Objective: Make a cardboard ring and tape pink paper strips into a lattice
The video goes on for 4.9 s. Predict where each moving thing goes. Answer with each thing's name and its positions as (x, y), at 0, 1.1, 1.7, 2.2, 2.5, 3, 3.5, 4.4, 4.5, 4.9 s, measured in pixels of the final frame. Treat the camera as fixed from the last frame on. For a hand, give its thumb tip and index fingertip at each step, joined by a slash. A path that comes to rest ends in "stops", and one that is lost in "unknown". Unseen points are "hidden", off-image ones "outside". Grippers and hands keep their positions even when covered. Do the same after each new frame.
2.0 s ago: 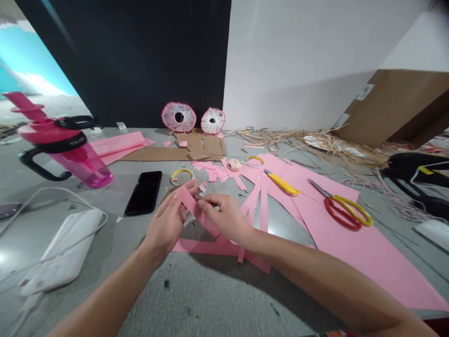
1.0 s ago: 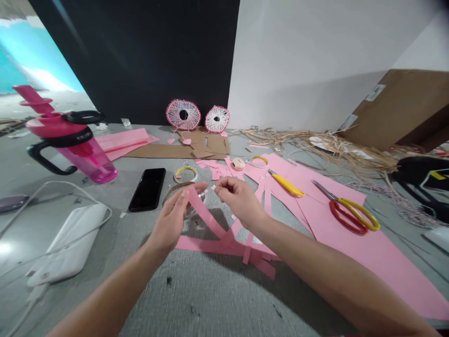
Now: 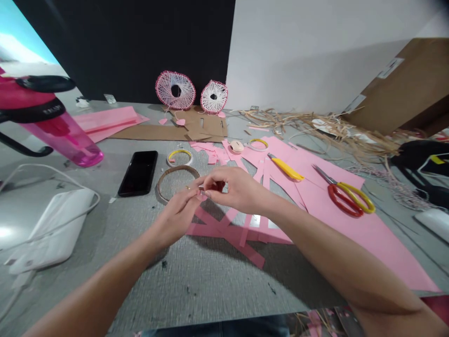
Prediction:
long pink paper strip: (226, 232) (226, 240) (249, 172) (252, 176) stops
long pink paper strip: (232, 233) (232, 233) (232, 233) (227, 241) (225, 246) (220, 254) (170, 256) (171, 209) stops
long pink paper strip: hidden hidden hidden hidden hidden (225, 241) (206, 246) (205, 281) (205, 281) (208, 272)
left hand: (207, 190)/(221, 200) (197, 192)/(210, 191) (165, 166)/(170, 156) (152, 161)/(159, 153) (140, 160)/(146, 152) (165, 166)/(173, 161) (196, 186)/(194, 191) (177, 169)/(174, 173) stops
right hand: (208, 193)/(210, 197) (211, 189)/(218, 188) (282, 140)/(286, 138) (179, 227)/(181, 233) (159, 239)/(163, 237) (186, 167)/(174, 171) (200, 145)/(202, 151) (212, 277)/(209, 284) outside outside

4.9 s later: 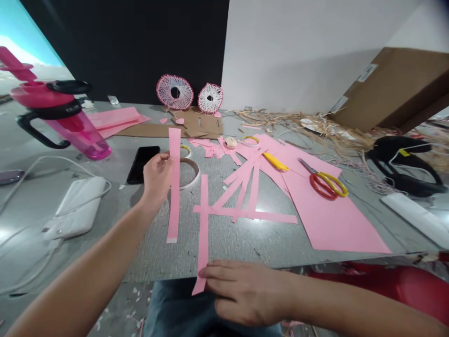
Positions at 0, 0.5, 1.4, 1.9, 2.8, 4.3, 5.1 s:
long pink paper strip: (175, 187) (174, 187) (237, 178) (232, 183) stops
long pink paper strip: (203, 234) (218, 204) (313, 161) (198, 218) (180, 222) (190, 223) (182, 222)
left hand: (175, 157)/(175, 159) (176, 158)/(175, 160) (248, 145)/(248, 146) (169, 132)/(198, 136) (192, 171)/(193, 174) (194, 174)/(196, 179) (189, 171)/(192, 179)
right hand: (219, 305)/(225, 303) (256, 203)/(259, 210) (360, 137)/(360, 144) (254, 132)/(259, 145) (195, 169)/(199, 170) (199, 174)/(202, 173) (191, 171)/(196, 174)

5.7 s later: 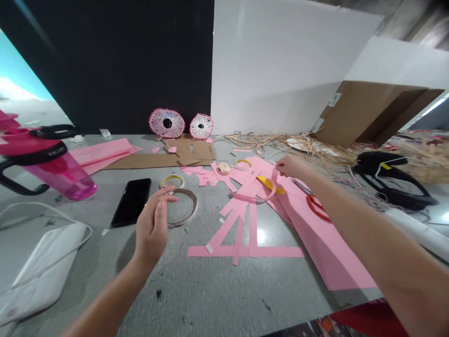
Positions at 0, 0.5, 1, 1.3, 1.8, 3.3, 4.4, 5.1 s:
short pink paper strip: hidden hidden hidden hidden hidden (231, 181) (189, 206) (189, 228)
short pink paper strip: hidden hidden hidden hidden hidden hidden (187, 216) (210, 229)
left hand: (162, 200)/(177, 202) (165, 202)/(179, 204) (165, 203)/(179, 203) (166, 204)/(180, 204) (166, 203)/(180, 204) (164, 200)/(178, 202) (177, 193)/(190, 190) (180, 203)/(198, 211)
right hand: (274, 168)/(275, 172) (232, 171)/(231, 172) (217, 181)/(217, 174) (220, 185)/(219, 178) (223, 187)/(223, 184) (236, 177)/(235, 179) (198, 215)/(209, 223) (210, 199)/(210, 205)

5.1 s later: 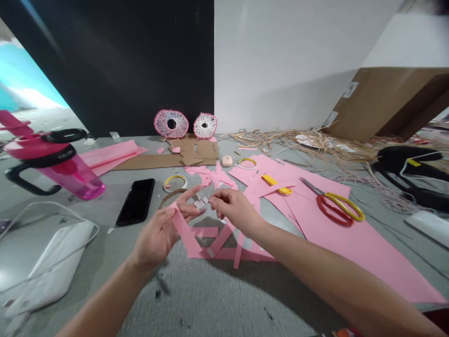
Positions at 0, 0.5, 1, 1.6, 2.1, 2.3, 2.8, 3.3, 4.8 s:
short pink paper strip: (185, 230) (193, 230) (203, 244) (205, 250) (211, 257) (206, 250) (196, 231) (174, 219) (179, 208)
short pink paper strip: (206, 231) (206, 231) (206, 231) (206, 231) (206, 231) (206, 231) (206, 231) (201, 231) (195, 228)
left hand: (177, 205)/(195, 213) (185, 208)/(202, 220) (205, 227)/(207, 246) (210, 229)/(211, 252) (210, 227)/(210, 250) (207, 228)/(211, 248) (200, 217)/(208, 227) (176, 200)/(191, 203) (177, 200)/(192, 200)
right hand: (209, 200)/(210, 207) (214, 205)/(216, 208) (209, 227)/(210, 230) (210, 228)/(210, 231) (209, 228)/(209, 229) (204, 226)/(207, 224) (210, 203)/(210, 208) (210, 236)/(219, 232) (208, 209)/(206, 210)

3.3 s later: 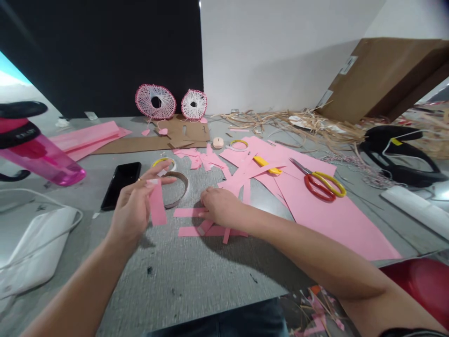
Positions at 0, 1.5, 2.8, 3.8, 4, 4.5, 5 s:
short pink paper strip: (157, 201) (162, 190) (172, 231) (171, 232) (170, 230) (165, 237) (175, 227)
left hand: (159, 182)/(175, 184) (160, 182)/(176, 181) (194, 206)/(202, 230) (192, 208)/(195, 222) (190, 207)/(195, 227) (187, 215)/(189, 235) (188, 215)/(184, 239)
right hand: (199, 217)/(207, 212) (195, 190)/(193, 192) (189, 200)/(187, 206) (195, 210)/(184, 213) (191, 213)/(185, 217) (189, 221)/(188, 220) (187, 223)/(185, 219)

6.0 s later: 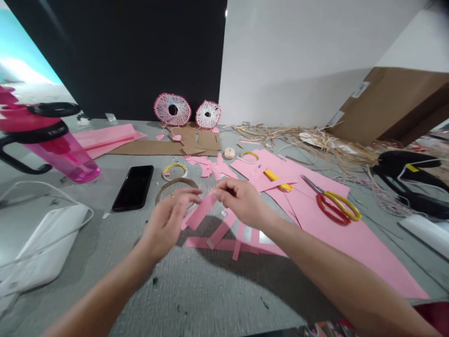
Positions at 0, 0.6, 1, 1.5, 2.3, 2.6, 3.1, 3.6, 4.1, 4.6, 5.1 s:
short pink paper strip: (202, 212) (195, 223) (195, 223) (195, 223) (195, 223) hidden hidden hidden hidden hidden hidden
short pink paper strip: hidden hidden hidden (234, 179) (180, 204) (192, 212) (197, 223) (194, 240) (186, 240) (191, 240) (186, 242)
left hand: (190, 195)/(203, 207) (162, 177)/(174, 176) (161, 180)/(173, 177) (161, 179)/(174, 177) (182, 189)/(189, 187) (195, 195)/(202, 193) (199, 207)/(203, 219) (202, 215)/(202, 229) stops
right hand: (214, 193)/(218, 202) (246, 169)/(241, 173) (233, 174)/(235, 176) (238, 169)/(236, 174) (201, 194)/(197, 197) (199, 203)/(199, 208) (213, 196)/(208, 200) (207, 219)/(201, 218) (209, 218)/(203, 219) (207, 220)/(202, 219) (205, 222)/(200, 219)

